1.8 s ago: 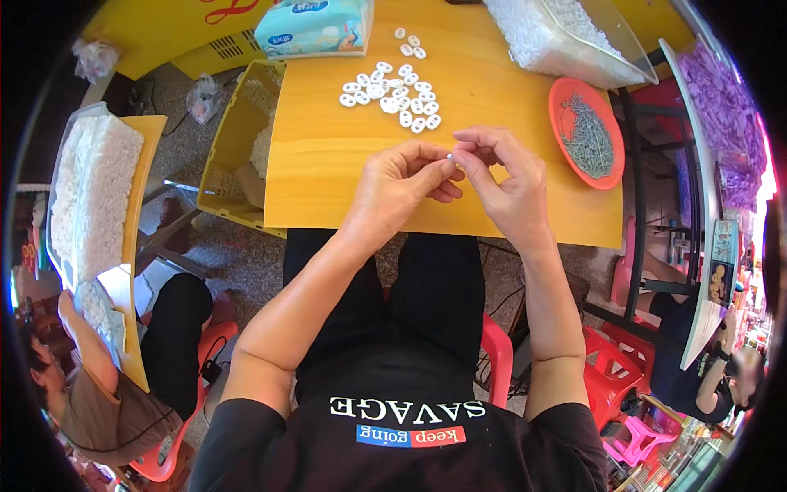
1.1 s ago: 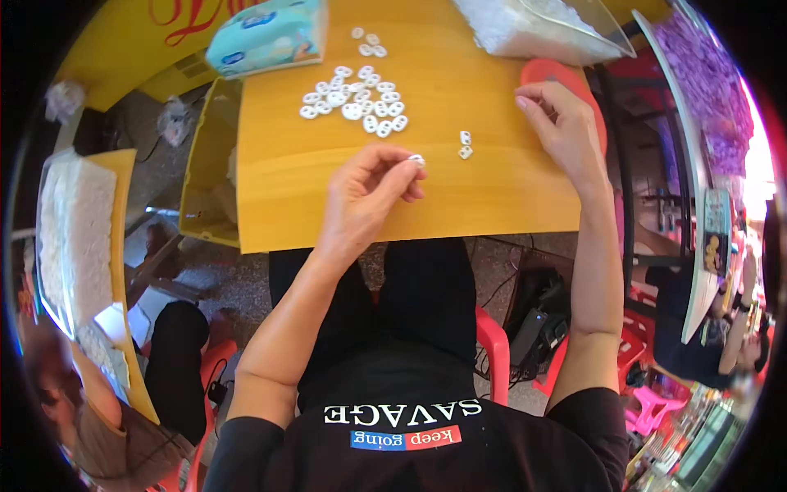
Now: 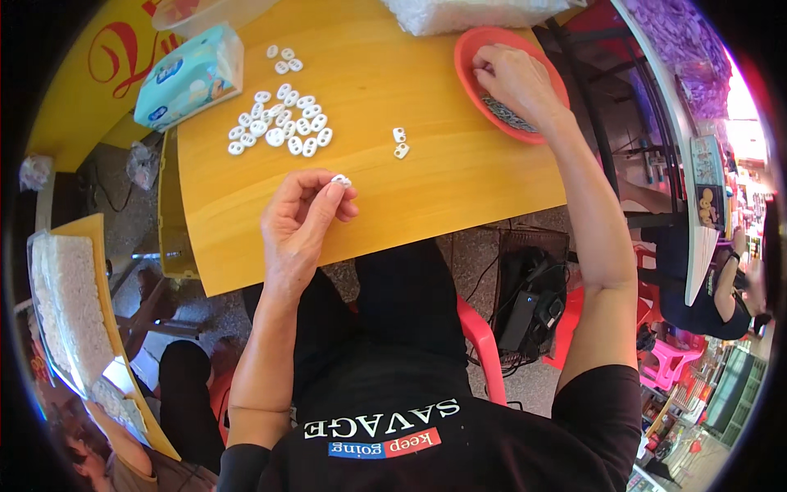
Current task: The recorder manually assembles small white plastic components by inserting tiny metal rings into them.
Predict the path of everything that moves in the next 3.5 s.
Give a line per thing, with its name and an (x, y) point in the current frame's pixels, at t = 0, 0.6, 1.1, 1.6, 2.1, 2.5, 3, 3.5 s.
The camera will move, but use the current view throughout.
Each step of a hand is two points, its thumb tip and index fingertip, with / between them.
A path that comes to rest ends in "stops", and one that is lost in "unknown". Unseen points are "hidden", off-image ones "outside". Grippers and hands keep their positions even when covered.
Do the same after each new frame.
small white plastic two-hole insert: (342, 181) (342, 164) stops
tiny metal spring: hidden (367, 147) (353, 162) stops
left hand: (335, 185)/(339, 178) (334, 170)/(342, 167) (337, 174)/(344, 166) (336, 173)/(345, 168) (340, 172)/(344, 171) stops
right hand: (486, 69)/(487, 66) (383, 143)/(374, 136) (358, 156)/(356, 154) (361, 154)/(357, 152) (355, 162)/(359, 162) (358, 157)/(361, 156) (360, 164)/(366, 160) (361, 146)/(364, 142)

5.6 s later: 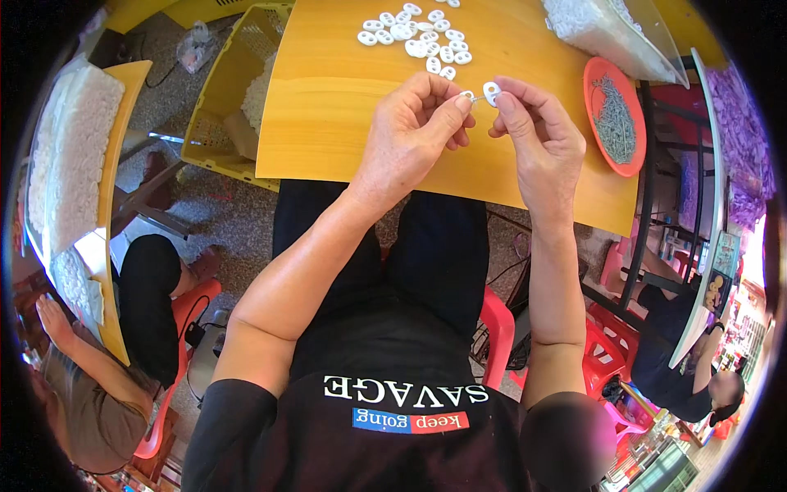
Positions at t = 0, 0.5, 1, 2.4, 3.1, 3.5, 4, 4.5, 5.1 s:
small white plastic two-hole insert: hidden (467, 92) (461, 93) (282, 61) hidden hidden hidden hidden hidden
small white plastic two-hole insert: hidden hidden hidden (535, 103) (525, 93) (521, 89) (515, 97) (509, 110) (511, 112)
white oval plastic shell: (492, 92) (481, 91) (472, 91) (281, 63) hidden hidden hidden hidden hidden
right hand: (504, 98)/(499, 82) (491, 98)/(490, 81) (483, 100)/(481, 84) (428, 102)/(423, 60) (518, 104)/(527, 105) (515, 93)/(518, 90) (505, 104)/(505, 97) (619, 108)/(619, 102) (608, 94)/(609, 92)

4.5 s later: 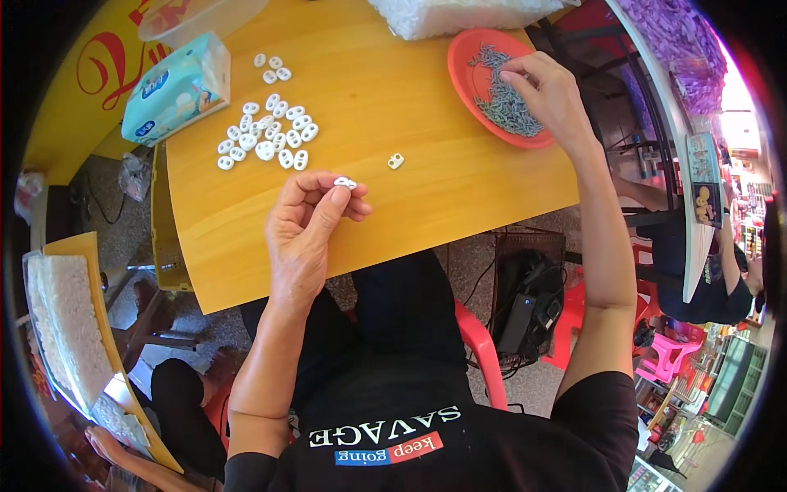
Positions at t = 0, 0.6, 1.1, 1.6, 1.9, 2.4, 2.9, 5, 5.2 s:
small white plastic two-hole insert: (346, 183) (347, 185) (335, 184) (333, 185) (332, 186) (328, 180) (333, 186) (282, 210) (286, 209)
white oval plastic shell: (300, 160) (300, 160) (300, 160) (300, 160) (300, 160) (300, 160) (300, 160) (313, 179) (314, 179)
tiny metal spring: hidden hidden hidden (360, 166) (357, 168) (350, 165) (355, 173) (308, 185) (312, 184)
left hand: (338, 189)/(339, 179) (339, 191)/(341, 181) (339, 179)/(346, 173) (343, 179)/(349, 175) (344, 178)/(350, 178) (338, 172)/(343, 174) (346, 179)/(350, 180) (300, 194)/(305, 191) (302, 193)/(308, 192)
right hand: (509, 75)/(508, 67) (493, 65)/(495, 61) (413, 132)/(399, 121) (367, 162)/(362, 159) (361, 166)/(362, 163) (355, 162)/(351, 157) (359, 171)/(368, 168) (329, 169)/(323, 158) (329, 171)/(325, 155)

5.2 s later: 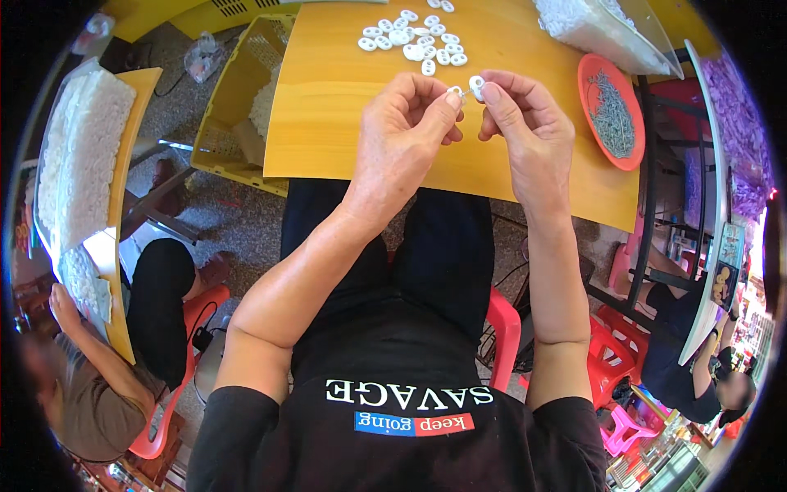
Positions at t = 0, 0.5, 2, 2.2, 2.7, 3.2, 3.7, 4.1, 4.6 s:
small white plastic two-hole insert: (456, 92) (457, 92) (431, 96) (400, 88) (258, 58) hidden hidden hidden hidden
small white plastic two-hole insert: hidden hidden (520, 117) (520, 117) (520, 117) (506, 111) (493, 106) (506, 108) (494, 112)
white oval plastic shell: (477, 87) (470, 90) (431, 96) (400, 89) (259, 60) hidden hidden hidden hidden
left hand: (457, 94)/(452, 100) (460, 95)/(453, 102) (429, 105)/(453, 97) (400, 96)/(431, 91) (270, 63)/(270, 45) (390, 91)/(393, 53) (486, 117)/(487, 109) (491, 113)/(492, 111) (479, 115)/(477, 113)
right hand: (491, 89)/(484, 78) (483, 94)/(479, 82) (452, 103)/(452, 45) (429, 98)/(428, 43) (525, 114)/(519, 100) (526, 120)/(531, 117) (501, 109)/(501, 95) (509, 114)/(505, 109) (624, 106)/(625, 104)

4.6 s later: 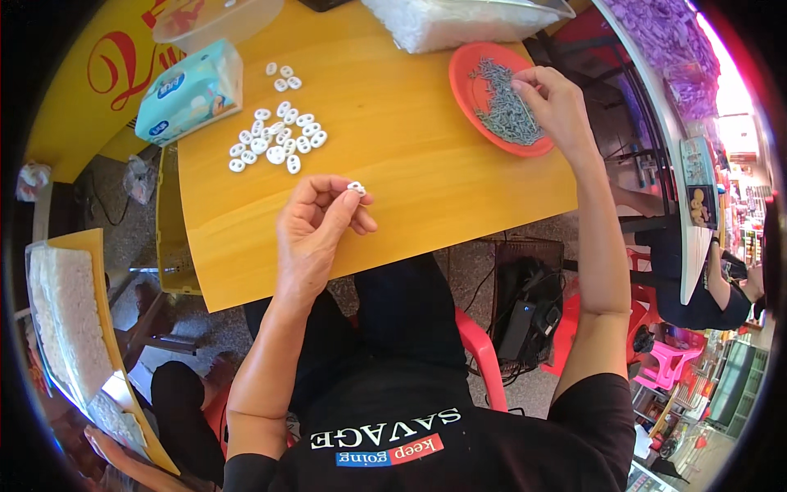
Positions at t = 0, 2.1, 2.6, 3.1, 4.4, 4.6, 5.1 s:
small white plastic two-hole insert: (357, 188) hidden (353, 190) (353, 190) (338, 181) (339, 181) (332, 177)
right hand: (516, 85)/(517, 80) (492, 96)/(494, 92) (498, 78)/(500, 68) (475, 91)/(475, 80) (365, 168)/(358, 165) (359, 169)/(357, 166) (353, 165)/(355, 167)

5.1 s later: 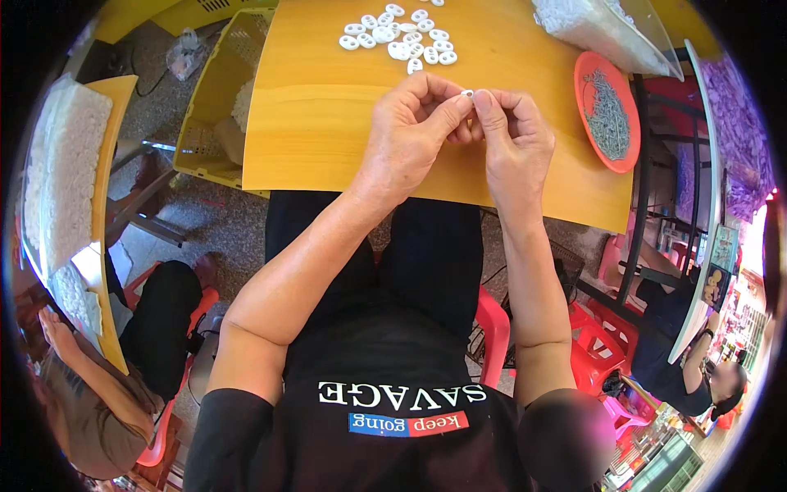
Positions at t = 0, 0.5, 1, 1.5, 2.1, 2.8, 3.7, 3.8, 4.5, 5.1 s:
small white plastic two-hole insert: (467, 93) (469, 96) (471, 102) (466, 96) (480, 111) (475, 104) (471, 101) (469, 103) (465, 95) (467, 96)
white oval plastic shell: (448, 58) (448, 58) (448, 58) (448, 58) (448, 58) hidden (505, 90) (502, 92) (487, 92) (496, 93)
tiny metal spring: (473, 95) (480, 99) (478, 105) (472, 99) (491, 114) (487, 107) (483, 102) (481, 105) (475, 95) (477, 99)
left hand: (467, 97)/(466, 102) (469, 99)/(467, 102) (470, 106)/(466, 108) (465, 100)/(462, 104) (478, 112)/(474, 113) (474, 107)/(471, 107) (468, 106)/(466, 109) (466, 107)/(465, 110) (461, 95)/(462, 92) (467, 99)/(462, 96)
right hand: (480, 95)/(477, 99) (494, 100)/(498, 97) (484, 105)/(488, 111) (482, 100)/(484, 102) (461, 70)/(468, 61) (510, 83)/(512, 78) (512, 98)/(508, 86) (510, 100)/(506, 88) (488, 99)/(487, 83) (511, 98)/(507, 97)

